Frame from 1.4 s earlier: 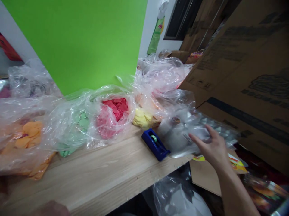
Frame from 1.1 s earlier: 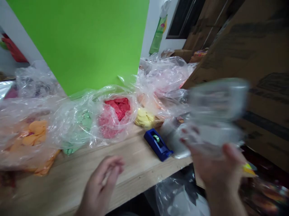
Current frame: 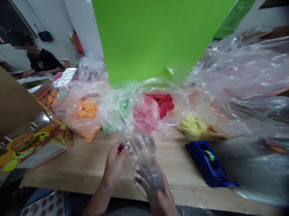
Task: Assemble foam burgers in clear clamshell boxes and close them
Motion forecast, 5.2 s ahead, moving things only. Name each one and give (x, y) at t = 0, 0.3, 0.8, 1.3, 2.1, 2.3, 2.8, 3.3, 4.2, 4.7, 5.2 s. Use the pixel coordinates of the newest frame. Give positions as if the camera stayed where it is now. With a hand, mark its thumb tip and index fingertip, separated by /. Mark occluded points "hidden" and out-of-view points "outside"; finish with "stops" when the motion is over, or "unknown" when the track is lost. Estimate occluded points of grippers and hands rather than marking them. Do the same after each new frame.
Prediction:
clear clamshell box: (138, 156) (89, 157) (92, 160) stops
clear clamshell box: hidden (85, 180) (88, 184) (90, 187) stops
clear clamshell box: hidden hidden (135, 168) (122, 162) (117, 158) (116, 159) (119, 161) (123, 163) (110, 153) (113, 151) (113, 151)
clear clamshell box: (150, 165) (157, 162) (139, 169) (137, 177) (133, 186) (134, 184) (130, 191) (133, 190) (139, 178) stops
clear clamshell box: hidden hidden hidden hidden hidden hidden hidden hidden hidden (288, 170) (212, 161)
left hand: (129, 146)/(129, 143) (83, 160)/(83, 155) (100, 165)/(98, 157) (118, 160)/(117, 155) (122, 162)/(122, 159) (125, 164)/(124, 160) unknown
right hand: (158, 189)/(154, 163) (162, 181)/(155, 164) (153, 179)/(137, 171) (146, 201)/(139, 174) (137, 204)/(134, 179) (135, 198)/(136, 177) (134, 211)/(132, 181) (133, 203)/(136, 180) (229, 173)/(227, 165) (274, 175)/outside unknown

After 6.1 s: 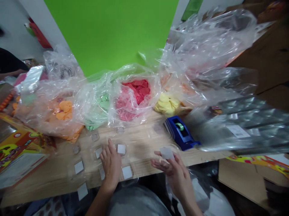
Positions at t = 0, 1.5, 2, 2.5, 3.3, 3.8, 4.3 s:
clear clamshell box: (163, 145) (169, 143) (148, 134) (144, 141) (135, 141) stops
clear clamshell box: (165, 147) (144, 164) stops
clear clamshell box: (165, 148) (172, 145) (196, 143) (164, 159) (167, 157) (167, 157) (161, 157)
clear clamshell box: hidden hidden hidden hidden (275, 119) (157, 136) (154, 137)
left hand: (114, 151)/(109, 141) (155, 150)/(155, 147) (143, 143)/(144, 134) (142, 149)/(143, 139) (145, 154)/(142, 144) (171, 155)/(166, 147) (139, 169)/(131, 148)
right hand: (171, 157)/(166, 151) (174, 159)/(163, 147) (185, 150)/(183, 145) (174, 155)/(171, 149) (257, 131)/(274, 122) (177, 150)/(172, 143) (146, 162)/(143, 149)

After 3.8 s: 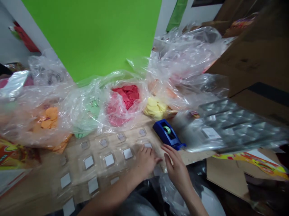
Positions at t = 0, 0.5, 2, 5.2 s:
clear clamshell box: hidden (108, 171) (94, 189) hidden
clear clamshell box: (107, 152) (105, 153) (95, 153) (95, 153)
clear clamshell box: (155, 162) (150, 161) (137, 169) (137, 169)
clear clamshell box: (145, 140) (147, 141) (129, 145) (129, 145)
left hand: (159, 158)/(154, 150) (129, 176)/(121, 155) (134, 166)/(137, 157) (160, 95)/(161, 95)
right hand: (163, 153)/(159, 146) (135, 167)/(132, 154) (234, 136)/(250, 122) unknown

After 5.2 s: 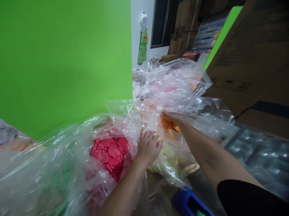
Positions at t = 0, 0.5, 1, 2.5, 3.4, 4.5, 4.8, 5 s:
left hand: (161, 140)/(160, 138) (161, 140)/(160, 138) (161, 141)/(161, 139) outside unknown

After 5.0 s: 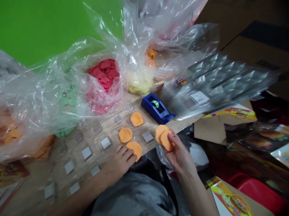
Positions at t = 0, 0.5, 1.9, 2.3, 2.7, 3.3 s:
orange foam disc: (134, 151) (133, 154) (134, 157) stops
orange foam disc: (167, 140) (164, 139) (147, 135) stops
orange foam disc: (163, 134) (160, 134) (165, 133) (113, 130) (104, 145) (102, 147)
orange foam disc: (163, 136) (161, 135) (164, 142) (140, 147) (129, 152) (113, 164)
left hand: (133, 157)/(135, 158) (137, 179)/(136, 165) (151, 143)/(151, 136) (108, 132)/(110, 131) (107, 153)/(107, 149) (101, 155)/(103, 150)
right hand: (168, 132)/(169, 130) (165, 132)/(166, 130) (169, 142)/(172, 141) (142, 142)/(144, 139) (129, 145)/(131, 141) (110, 180)/(108, 177)

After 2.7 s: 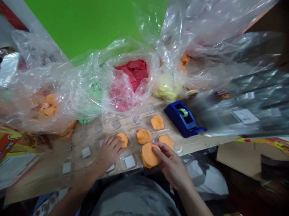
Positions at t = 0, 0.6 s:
orange foam disc: (151, 154) (128, 161)
right hand: (154, 147)/(153, 144) (124, 176)/(122, 172)

